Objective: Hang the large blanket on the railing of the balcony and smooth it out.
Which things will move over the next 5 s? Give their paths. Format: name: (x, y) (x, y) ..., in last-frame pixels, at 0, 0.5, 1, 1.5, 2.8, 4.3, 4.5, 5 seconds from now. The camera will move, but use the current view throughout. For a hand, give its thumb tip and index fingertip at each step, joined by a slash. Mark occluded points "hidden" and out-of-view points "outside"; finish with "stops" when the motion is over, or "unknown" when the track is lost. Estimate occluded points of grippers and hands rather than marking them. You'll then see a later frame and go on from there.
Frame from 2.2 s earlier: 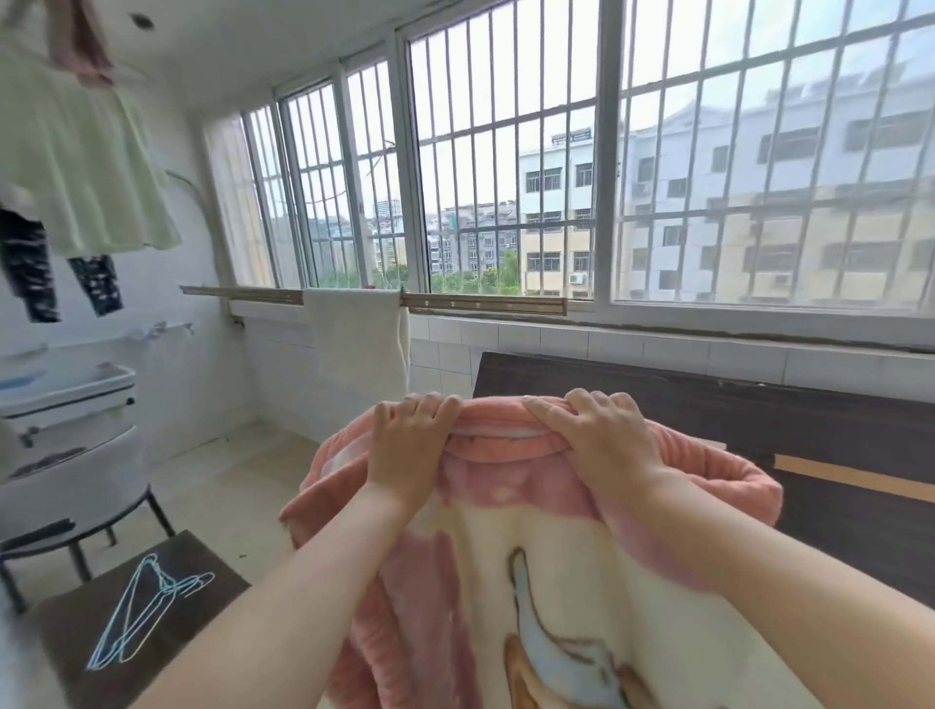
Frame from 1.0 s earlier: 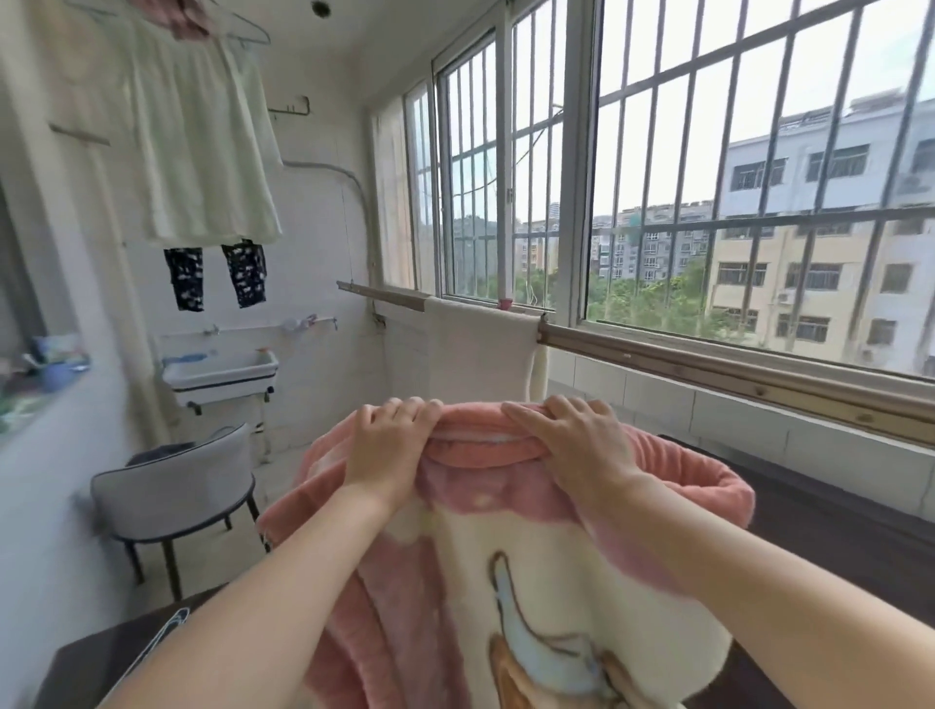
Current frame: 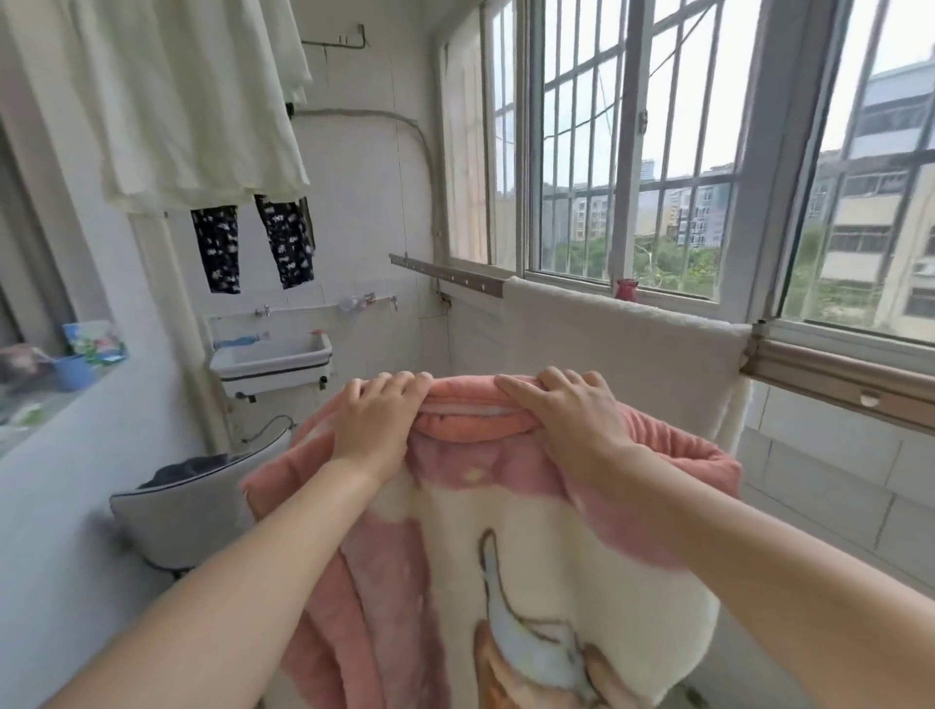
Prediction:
pink and cream cartoon blanket: (489, 541) (447, 416) (421, 370) (401, 338) (420, 304) (430, 291) (432, 292) (430, 280)
left hand: (398, 406)/(425, 374) (376, 334)/(390, 316) (366, 310)/(380, 293) (363, 289)/(376, 276) (393, 263)/(400, 247) (427, 283)/(425, 242) (423, 280)/(434, 269) (418, 236)/(426, 227)
right hand: (526, 402)/(496, 369) (464, 326)/(442, 305) (435, 302)/(420, 286) (418, 283)/(406, 269) (434, 245)/(428, 239) (440, 239)/(439, 234) (446, 240)/(443, 235) (447, 219)/(447, 214)

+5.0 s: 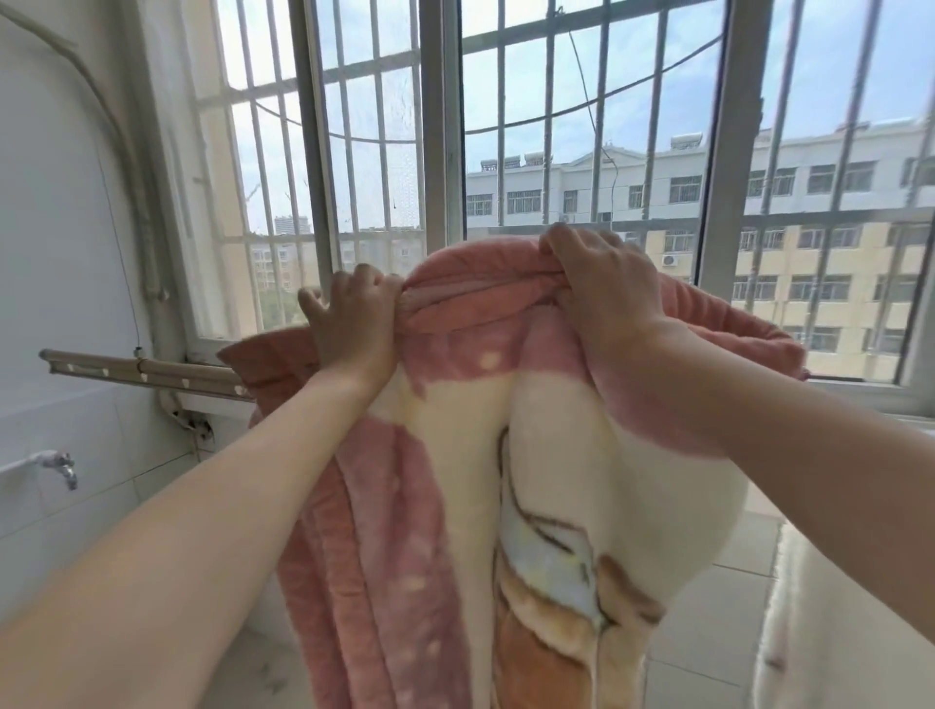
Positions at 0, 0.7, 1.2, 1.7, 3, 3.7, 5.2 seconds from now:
pink and cream cartoon blanket: (497, 468) (448, 414) (439, 416) (415, 414) (494, 376) (494, 384) (472, 444)
left hand: (372, 317)/(397, 286) (379, 241)/(414, 206) (360, 236)/(397, 199) (342, 226)/(377, 186) (444, 235)/(455, 229) (452, 276)/(470, 267) (433, 391)/(446, 356)
right hand: (564, 259)/(553, 244) (548, 329)/(544, 276) (519, 413)/(551, 311) (539, 412)/(599, 297) (603, 317)/(608, 327) (555, 388)/(571, 365) (559, 361)/(569, 351)

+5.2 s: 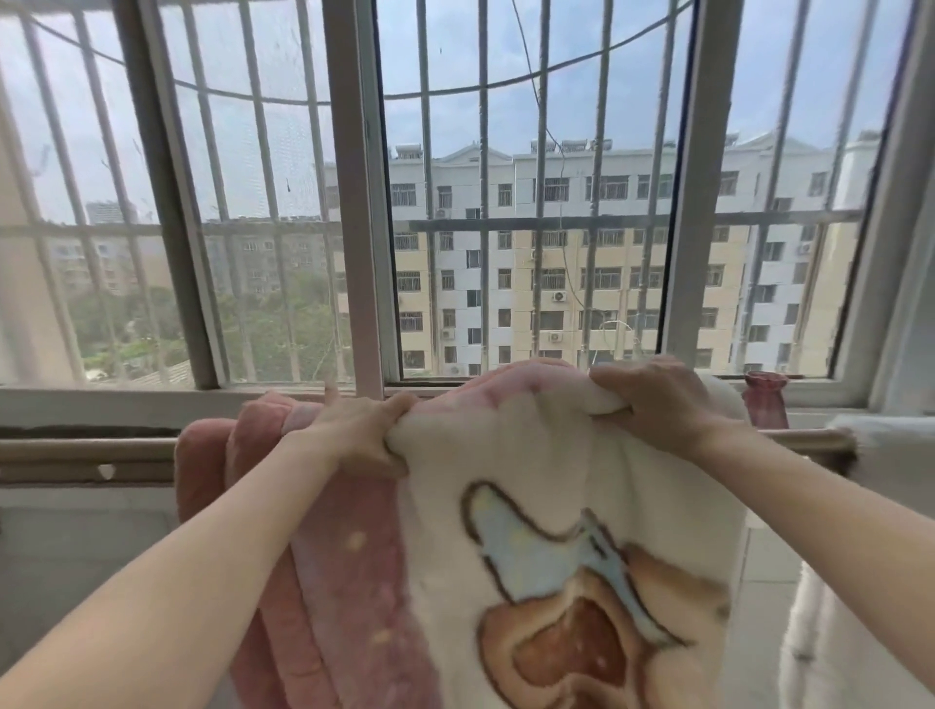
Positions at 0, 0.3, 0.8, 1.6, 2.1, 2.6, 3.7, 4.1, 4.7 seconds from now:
pink and cream cartoon blanket: (482, 544) (508, 530) (512, 569) (482, 592) (470, 565) (476, 610) (517, 585) (513, 609) (519, 607)
left hand: (406, 465)/(414, 406) (421, 448)/(414, 409) (449, 454)/(431, 424) (322, 428)/(331, 415) (430, 447)/(412, 405) (417, 505)/(420, 448) (388, 453)/(380, 417) (411, 440)/(395, 466) (308, 487)/(332, 461)
right hand: (592, 408)/(604, 393) (609, 352)/(604, 347) (450, 492)/(455, 430) (433, 452)/(430, 432) (424, 432)/(450, 434) (493, 522)/(485, 425) (575, 391)/(577, 375) (462, 519)/(458, 456) (454, 499)/(453, 456)

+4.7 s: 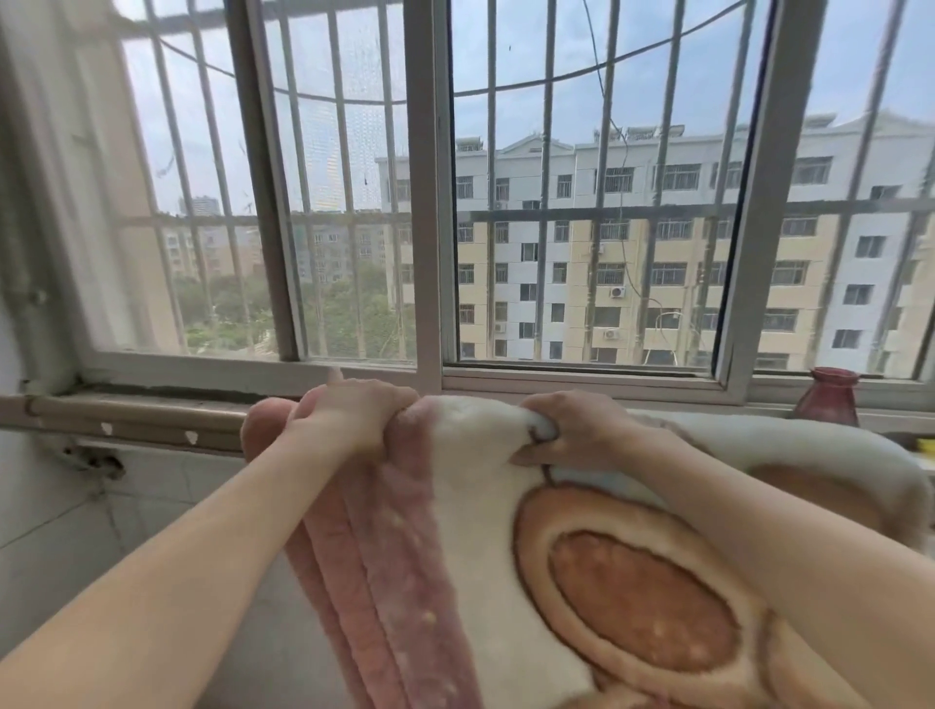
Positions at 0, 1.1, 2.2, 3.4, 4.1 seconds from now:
pink and cream cartoon blanket: (562, 553) (540, 540) (548, 525) (573, 545) (549, 518)
left hand: (384, 436)/(404, 417) (508, 445)/(511, 410) (495, 412)/(485, 380) (392, 401)/(412, 382) (419, 385)/(423, 387)
right hand: (508, 455)/(508, 420) (537, 438)/(544, 396) (698, 321)/(684, 320) (552, 441)/(541, 408) (566, 403)/(576, 406)

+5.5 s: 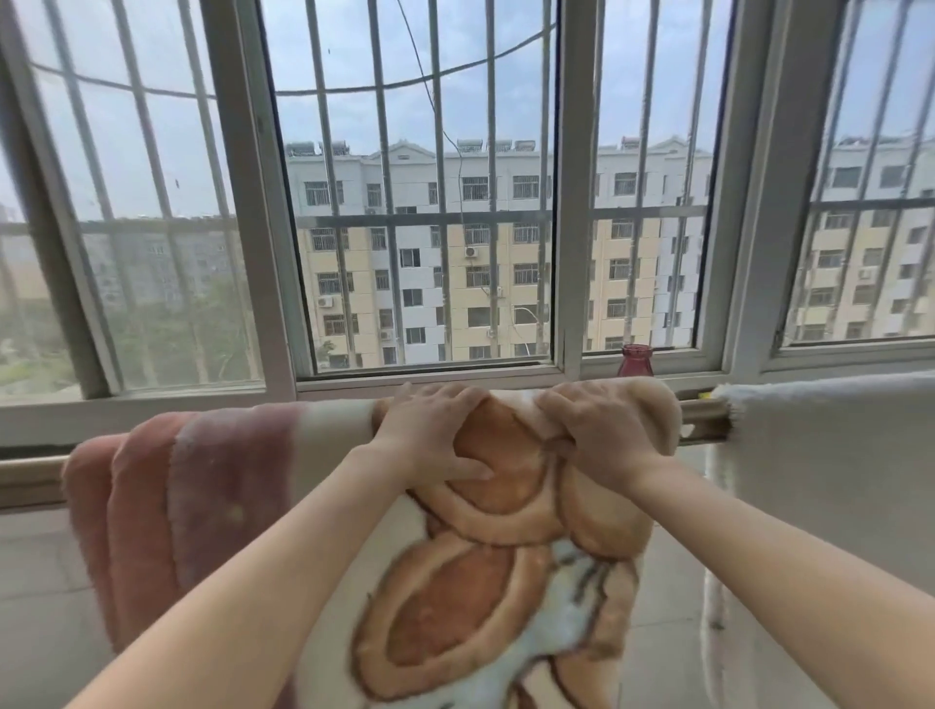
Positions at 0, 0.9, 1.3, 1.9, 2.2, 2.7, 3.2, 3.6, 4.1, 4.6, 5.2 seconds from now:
pink and cream cartoon blanket: (402, 548) (380, 522) (365, 530) (380, 541) (376, 540) (379, 529) (364, 542) (356, 561) (332, 562) (301, 554) (286, 543)
left hand: (491, 471)/(487, 385) (452, 396)/(452, 385) (504, 449)/(485, 389) (517, 442)/(521, 393) (526, 485)/(510, 379) (508, 412)/(481, 396) (483, 423)/(463, 402) (400, 488)/(384, 394) (299, 473)/(269, 395) (146, 498)/(130, 402) (35, 458)/(99, 397)
right hand: (544, 437)/(540, 408) (500, 379)/(521, 392) (515, 457)/(531, 394) (588, 450)/(566, 394) (588, 408)/(558, 391) (527, 381)/(534, 392) (491, 430)/(522, 414) (472, 432)/(468, 390) (357, 456)/(344, 408) (170, 457)/(186, 412) (120, 452)/(146, 422)

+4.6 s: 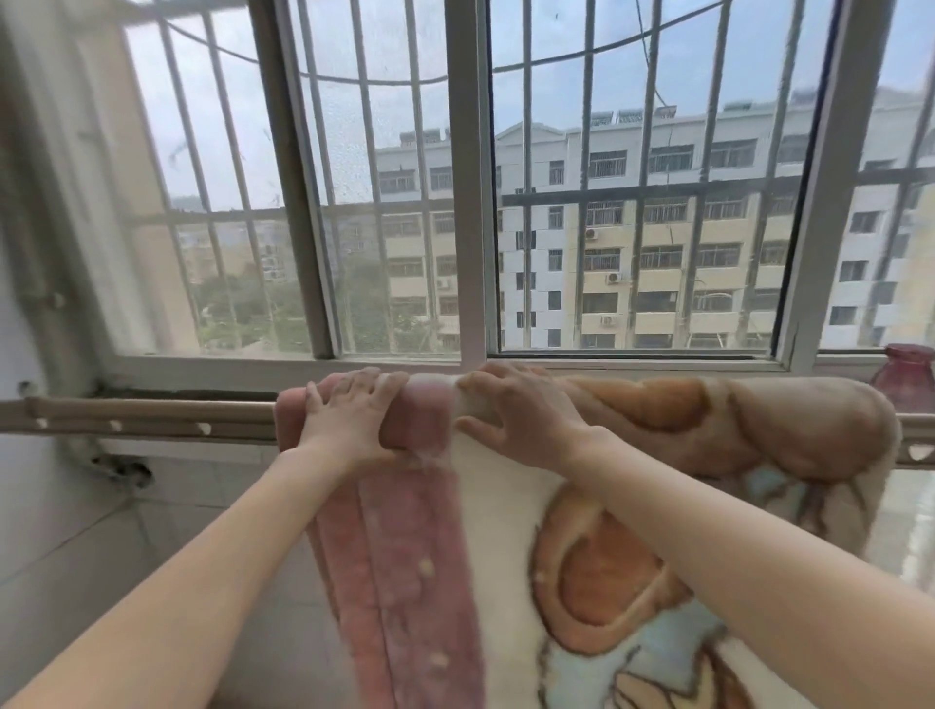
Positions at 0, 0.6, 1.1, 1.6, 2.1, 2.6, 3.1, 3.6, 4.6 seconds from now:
pink and cream cartoon blanket: (570, 534) (549, 519) (605, 538) (677, 554) (669, 557) (631, 546) (706, 550) (727, 551) (697, 537)
left hand: (425, 455)/(405, 366) (334, 408)/(374, 359) (453, 360)/(452, 345) (574, 391)/(540, 386) (481, 397)/(429, 373) (416, 382)/(395, 350) (527, 356)/(533, 316) (553, 390)/(542, 379) (577, 414)/(580, 372)
right hand: (456, 421)/(459, 380) (404, 411)/(417, 386) (514, 411)/(527, 381) (661, 431)/(669, 391) (565, 424)/(571, 412) (463, 410)/(484, 375) (524, 385)/(555, 390) (586, 371)/(601, 370) (705, 352)/(709, 351)

